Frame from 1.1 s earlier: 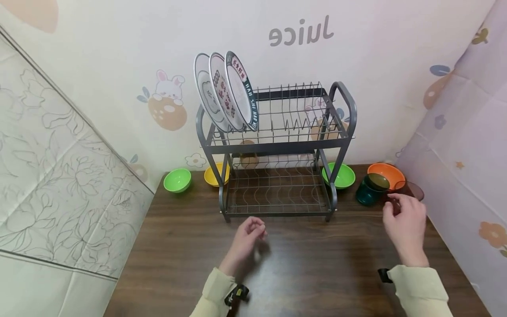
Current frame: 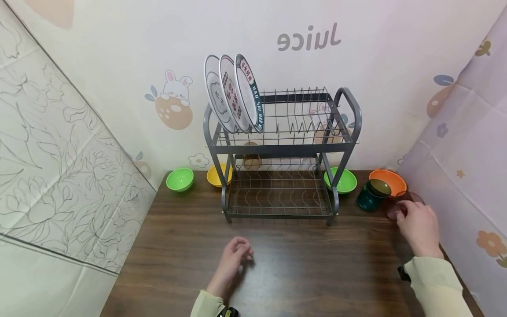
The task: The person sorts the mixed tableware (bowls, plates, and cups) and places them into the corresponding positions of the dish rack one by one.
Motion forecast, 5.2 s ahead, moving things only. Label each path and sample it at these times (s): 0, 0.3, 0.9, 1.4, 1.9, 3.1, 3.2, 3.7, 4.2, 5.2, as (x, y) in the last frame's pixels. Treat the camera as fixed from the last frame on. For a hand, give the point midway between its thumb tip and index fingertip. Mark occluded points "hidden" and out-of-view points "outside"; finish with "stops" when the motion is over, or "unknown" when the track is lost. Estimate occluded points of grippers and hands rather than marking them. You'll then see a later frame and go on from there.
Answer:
translucent pink cup: (402, 206) (402, 210) (394, 233) (346, 234) (284, 248) (276, 245) (272, 243) (257, 224) (251, 199) (262, 172)
left hand: (256, 246) (248, 243) (219, 238) (247, 242) (290, 246) (287, 245) (284, 242) (266, 221) (265, 198) (272, 171)
right hand: (410, 210) (410, 213) (415, 227) (369, 229) (310, 244) (306, 246) (315, 242) (345, 237) (343, 241) (330, 241)

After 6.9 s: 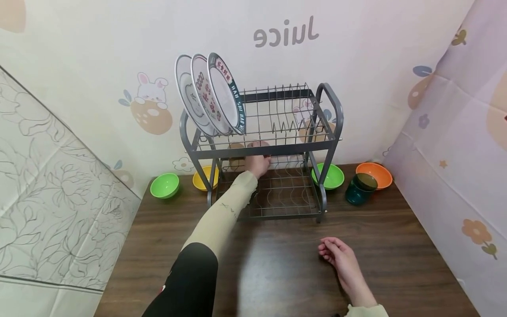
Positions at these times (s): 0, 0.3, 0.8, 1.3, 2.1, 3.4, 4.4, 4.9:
translucent teal cup: (360, 189) (360, 189) (360, 189) (360, 189) (360, 189) (360, 187) (360, 198) (349, 214)
left hand: (275, 153) (276, 153) (275, 154) (270, 157) (273, 238) (239, 251) (272, 265) (260, 258)
right hand: (332, 241) (353, 235) (360, 234) (341, 245) (311, 248) (366, 197) (366, 203) (367, 215)

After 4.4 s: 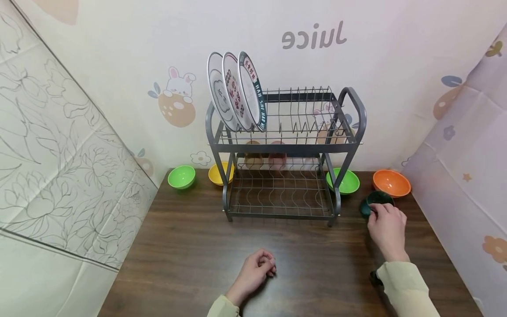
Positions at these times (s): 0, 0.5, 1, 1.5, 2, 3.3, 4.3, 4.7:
translucent teal cup: (375, 205) (363, 220) (345, 237) (298, 247) (293, 242) (296, 229) (299, 183) (300, 178)
left hand: (282, 262) (270, 255) (254, 246) (283, 262) (286, 252) (306, 228) (308, 184) (310, 177)
right hand: (381, 211) (382, 222) (372, 237) (324, 243) (318, 244) (314, 250) (316, 255) (318, 256)

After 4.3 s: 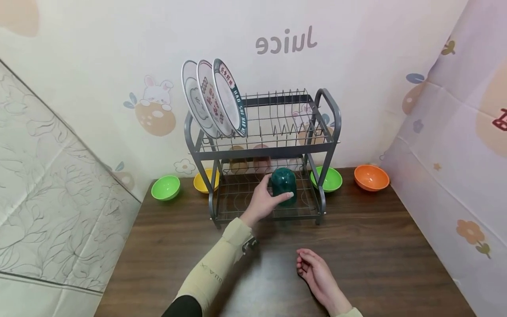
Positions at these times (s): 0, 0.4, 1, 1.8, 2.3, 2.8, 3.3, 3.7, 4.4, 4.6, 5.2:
translucent teal cup: (284, 185) (285, 179) (282, 178) (281, 173) (279, 169) (281, 174) (278, 170) stops
left hand: (293, 184) (294, 178) (291, 176) (289, 171) (282, 171) (287, 182) (291, 184) (292, 187) (294, 194) (294, 197) (295, 206)

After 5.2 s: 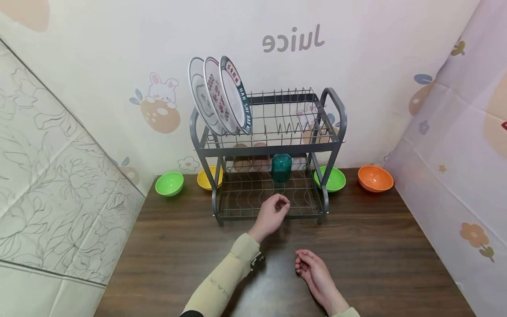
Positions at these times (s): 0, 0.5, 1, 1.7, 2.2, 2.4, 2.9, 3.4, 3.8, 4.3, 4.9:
left hand: (297, 204) (295, 224) (283, 247) (270, 240) (250, 231) (249, 230) (257, 228) (264, 232) (263, 233) (265, 233) (267, 235)
right hand: (305, 255) (305, 255) (303, 254) (307, 248) (320, 234) (318, 233) (309, 228) (306, 233) (301, 235) (301, 243) (298, 251)

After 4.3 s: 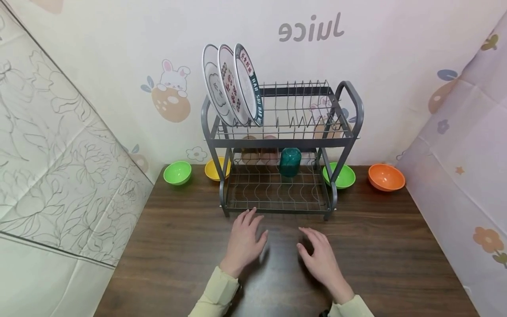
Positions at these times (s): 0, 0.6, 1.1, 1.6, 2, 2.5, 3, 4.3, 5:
left hand: (272, 226) (273, 229) (275, 233) (280, 239) (282, 242) (257, 212) (261, 217) (268, 220) (268, 221)
right hand: (307, 238) (304, 246) (299, 254) (295, 255) (296, 254) (313, 232) (347, 215) (368, 192) (358, 188)

